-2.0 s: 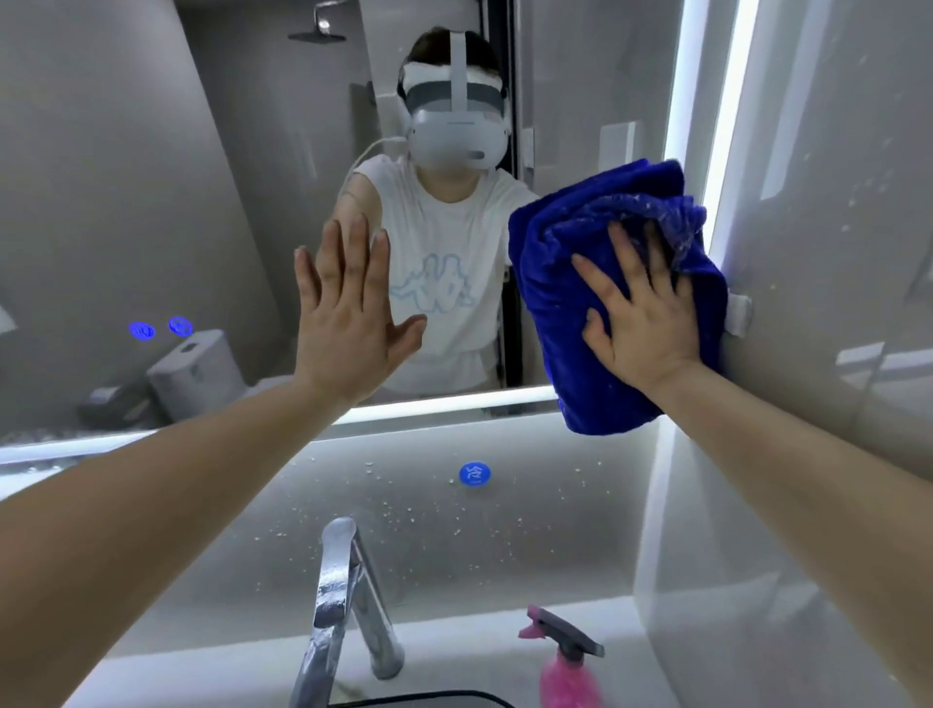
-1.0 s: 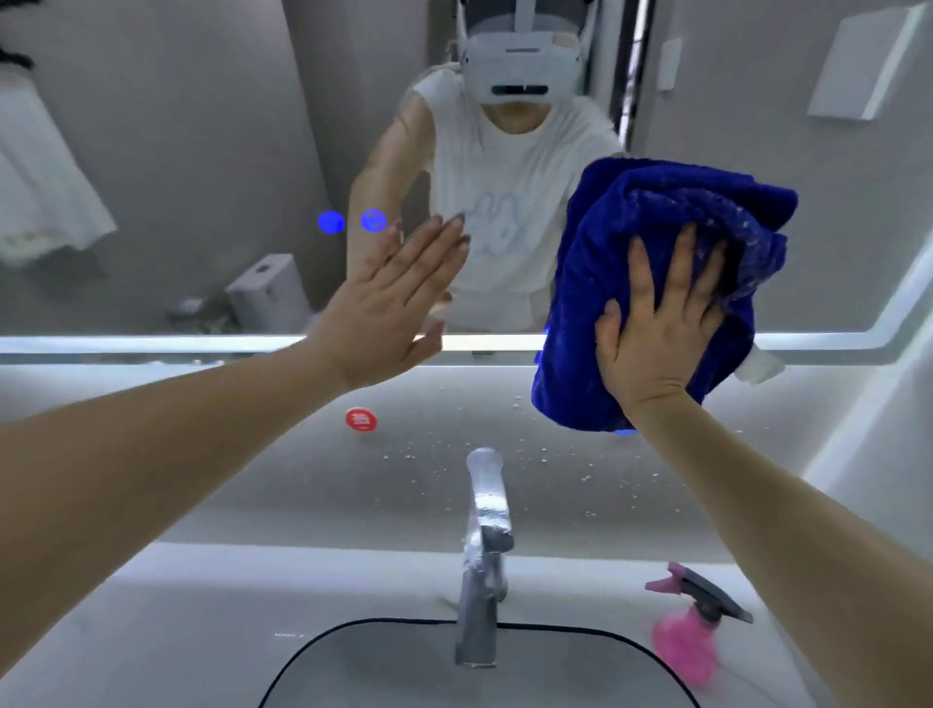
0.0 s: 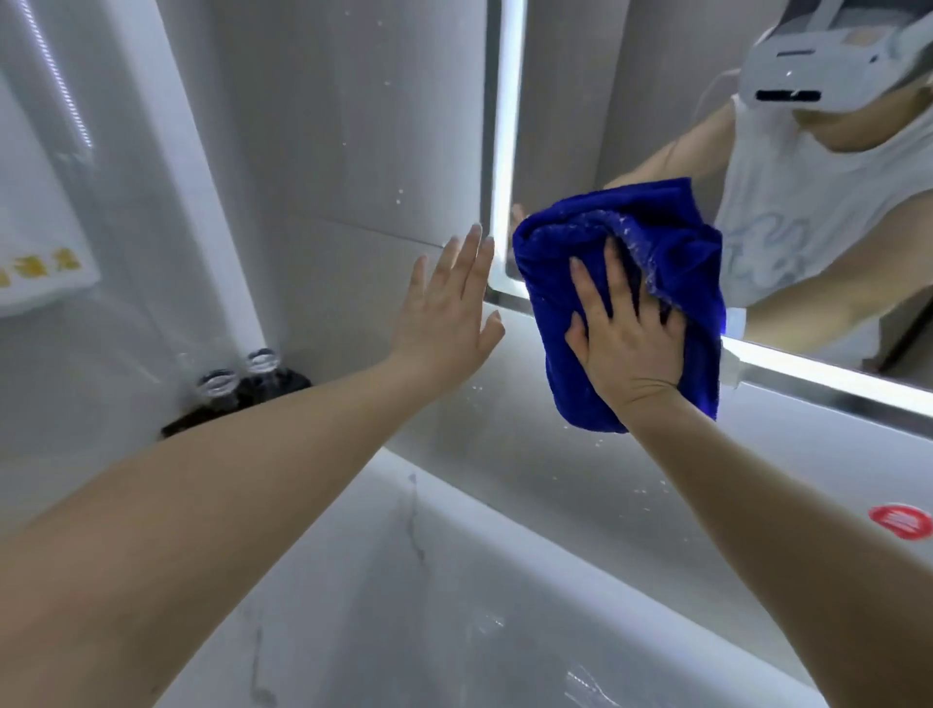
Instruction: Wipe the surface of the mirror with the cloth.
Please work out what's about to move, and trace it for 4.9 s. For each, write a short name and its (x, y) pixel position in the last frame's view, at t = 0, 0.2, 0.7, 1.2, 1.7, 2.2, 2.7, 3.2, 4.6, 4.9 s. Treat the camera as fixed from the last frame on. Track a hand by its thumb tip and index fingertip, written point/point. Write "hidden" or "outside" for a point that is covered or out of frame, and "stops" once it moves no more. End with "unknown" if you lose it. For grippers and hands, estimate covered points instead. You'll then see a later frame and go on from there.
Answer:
blue cloth: (624, 299) (543, 282) (559, 307) outside outside outside hidden hidden hidden hidden
left hand: (495, 307)/(483, 233) (440, 299)/(426, 233) (428, 263)/(404, 191) outside outside outside unknown
right hand: (579, 307)/(587, 252) (505, 293)/(507, 242) (525, 310)/(493, 286) outside outside unknown

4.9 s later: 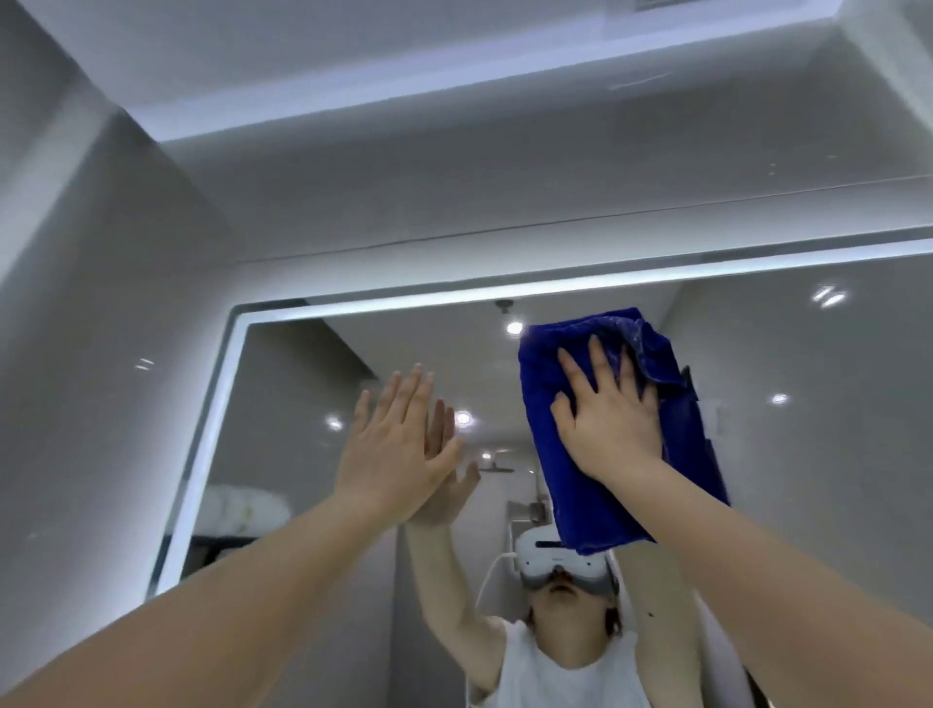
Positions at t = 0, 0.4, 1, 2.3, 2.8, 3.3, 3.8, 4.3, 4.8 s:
blue cloth: (615, 426) (352, 446) (257, 498) (599, 459) outside outside (915, 680) (443, 607) (273, 627)
left hand: (459, 425)/(427, 360) (192, 452)/(183, 390) (261, 478)/(233, 436) (675, 473)/(638, 402) outside outside outside (492, 637)/(471, 549) (324, 644)/(302, 574)
right hand: (561, 389)/(567, 340) (298, 423)/(303, 377) (270, 437)/(248, 412) (844, 501)/(804, 433) outside outside outside (589, 624)/(587, 548) (319, 689)/(342, 605)

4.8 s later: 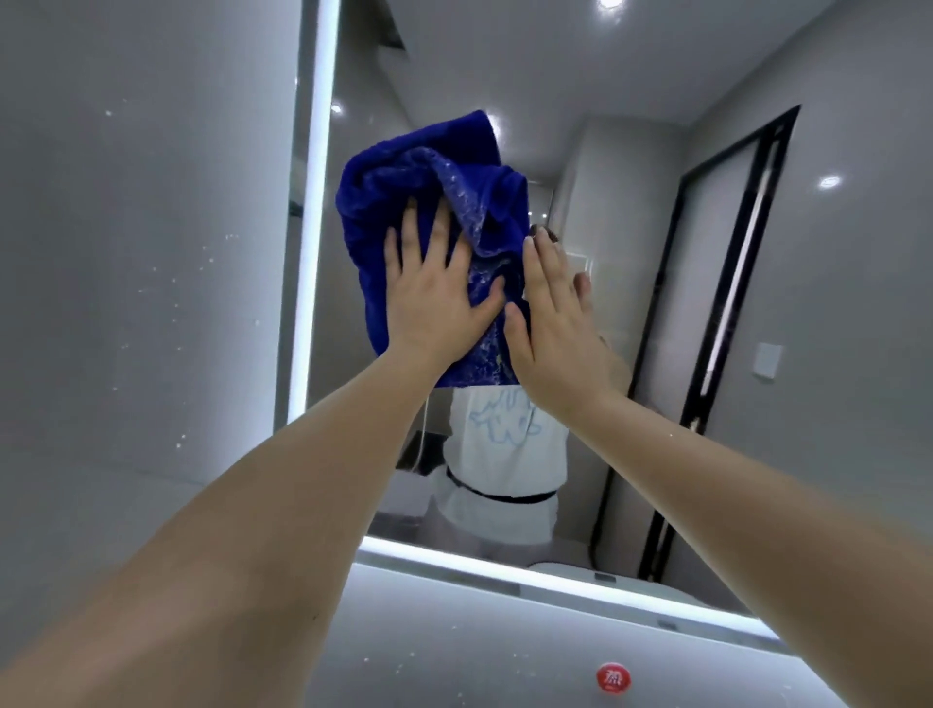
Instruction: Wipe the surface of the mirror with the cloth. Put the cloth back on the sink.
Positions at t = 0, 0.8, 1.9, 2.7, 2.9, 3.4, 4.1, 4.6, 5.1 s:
blue cloth: (440, 251) (664, 372) outside (706, 500) (586, 484) (442, 497) outside outside outside
left hand: (496, 272)/(466, 208) (718, 397)/(673, 350) outside (733, 534)/(762, 475) (612, 518)/(631, 459) (438, 526)/(465, 467) outside outside outside
right hand: (511, 300)/(528, 238) (854, 389)/(867, 330) outside (843, 514)/(860, 455) (662, 472)/(706, 407) (494, 428)/(484, 406) outside outside outside

